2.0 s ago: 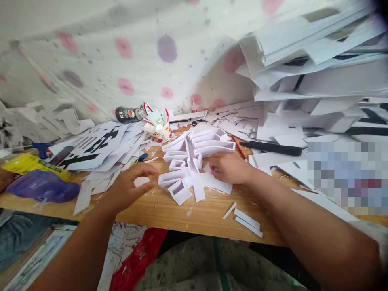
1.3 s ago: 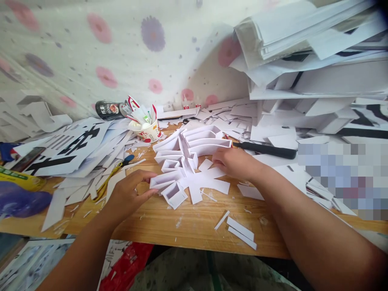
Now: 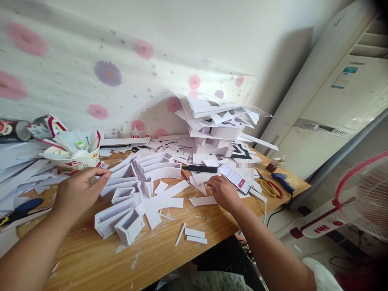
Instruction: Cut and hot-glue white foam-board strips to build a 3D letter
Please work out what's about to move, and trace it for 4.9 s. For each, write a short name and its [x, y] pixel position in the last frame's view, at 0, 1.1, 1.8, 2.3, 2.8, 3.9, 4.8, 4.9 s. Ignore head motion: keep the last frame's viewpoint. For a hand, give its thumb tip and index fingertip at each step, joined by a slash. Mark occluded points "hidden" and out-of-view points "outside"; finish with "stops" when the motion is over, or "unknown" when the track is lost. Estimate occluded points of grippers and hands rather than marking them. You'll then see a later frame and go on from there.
short white foam-board strip: hidden [168, 202] [161, 212] [163, 228] [161, 232] [162, 237] [201, 182] [199, 189]
left hand: [108, 174]/[108, 175] [128, 188]/[134, 188] [141, 200]/[147, 205] [141, 201]/[145, 203] [140, 203]/[145, 204] [140, 203]/[145, 206] [110, 175]/[111, 178] [100, 173]/[102, 173]
right hand: [213, 187]/[206, 184] [172, 199]/[155, 195] [164, 211]/[151, 198] [157, 227]/[141, 206] [153, 232]/[139, 211] [147, 239]/[143, 209] [202, 176]/[195, 178] [201, 175]/[196, 178]

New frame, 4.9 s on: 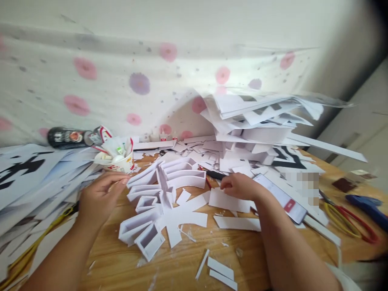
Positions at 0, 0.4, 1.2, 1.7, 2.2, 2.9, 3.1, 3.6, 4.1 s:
long white foam-board strip: [154, 145] [154, 145] [154, 145] [154, 145] [154, 145] [159, 141] [160, 140] [145, 122] [148, 115]
left hand: [127, 180]/[130, 179] [128, 176]/[130, 174] [34, 217]/[24, 212] [24, 224]/[11, 221] [58, 189]/[54, 189] unknown
right hand: [230, 188]/[224, 190] [239, 171]/[244, 169] [220, 175]/[219, 172] [218, 177]/[217, 175] [214, 180]/[213, 179] [210, 180]/[209, 184] stops

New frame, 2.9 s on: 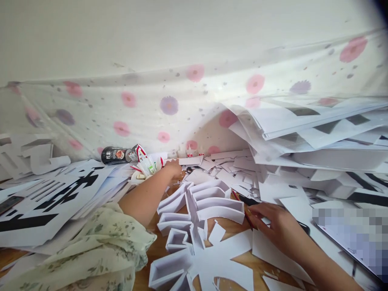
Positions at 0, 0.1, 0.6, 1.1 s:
long white foam-board strip: [186, 157] [187, 156] [174, 140] [177, 134]

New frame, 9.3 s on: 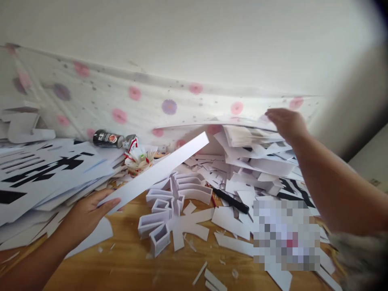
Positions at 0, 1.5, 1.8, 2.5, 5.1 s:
white foam-board 3D letter: [175, 210] [175, 210] [175, 208] [148, 210] [147, 209]
long white foam-board strip: [156, 172] [220, 207] [223, 206] [205, 212] [192, 222]
very long thin bendy foam strip: [242, 122] [224, 131] stops
left hand: [123, 194]/[122, 197] [151, 241]/[165, 219] [153, 225]/[150, 231] [159, 232]/[158, 234] [174, 215]/[176, 217]
right hand: [270, 114]/[267, 112] [227, 211]/[219, 193] [226, 207]/[218, 189] [219, 215]/[202, 200] [208, 242]/[194, 220]

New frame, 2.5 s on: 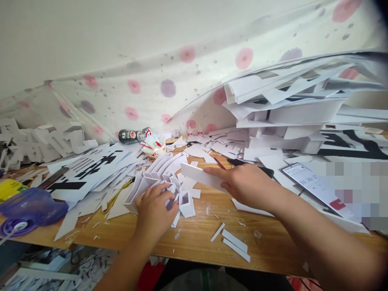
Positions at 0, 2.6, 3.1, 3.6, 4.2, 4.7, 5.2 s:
long white foam-board strip: [212, 179] [203, 191] [208, 191] [210, 192] [223, 193] [212, 193] [211, 194]
black utility knife: [250, 167] [250, 167] [250, 167] [250, 167] [250, 167] [251, 162] [238, 170]
left hand: [174, 201]/[174, 203] [183, 186]/[187, 188] [182, 199]/[194, 186] [188, 193]/[194, 191] [187, 192]/[194, 194] [177, 187]/[189, 190] [180, 187]/[188, 188]
right hand: [228, 181]/[207, 169] [223, 207]/[205, 189] [228, 205]/[204, 187] [224, 202]/[205, 190] [247, 171]/[240, 169] [235, 159]/[225, 149] [219, 157]/[213, 152]

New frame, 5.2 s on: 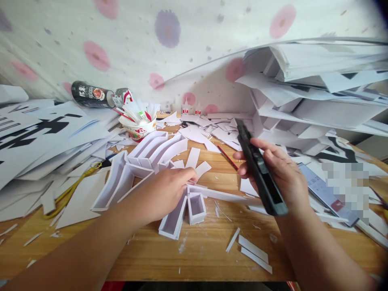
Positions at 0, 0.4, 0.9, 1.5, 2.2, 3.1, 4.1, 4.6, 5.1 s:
long white foam-board strip: [230, 196] [234, 196] [226, 184] [214, 179] [219, 173] [221, 177] [217, 185] [217, 183] [220, 183]
black utility knife: [259, 168] [271, 172] [280, 156] [244, 159] [255, 154] [247, 163] [240, 171] [242, 170] [242, 167]
left hand: [184, 184]/[195, 186] [186, 185]/[194, 189] [178, 165]/[179, 163] [169, 152]/[168, 151] [173, 165]/[173, 156] [175, 168]/[179, 164] [171, 168]/[180, 172] [166, 174]/[181, 173] [167, 175]/[181, 168]
right hand: [261, 153]/[252, 144] [263, 149]/[250, 145] [283, 146]/[275, 139] [239, 177]/[236, 176] [250, 173]/[250, 175] [252, 181]/[252, 188] [247, 188]/[247, 196] [246, 187]/[246, 193] [248, 185]/[249, 193]

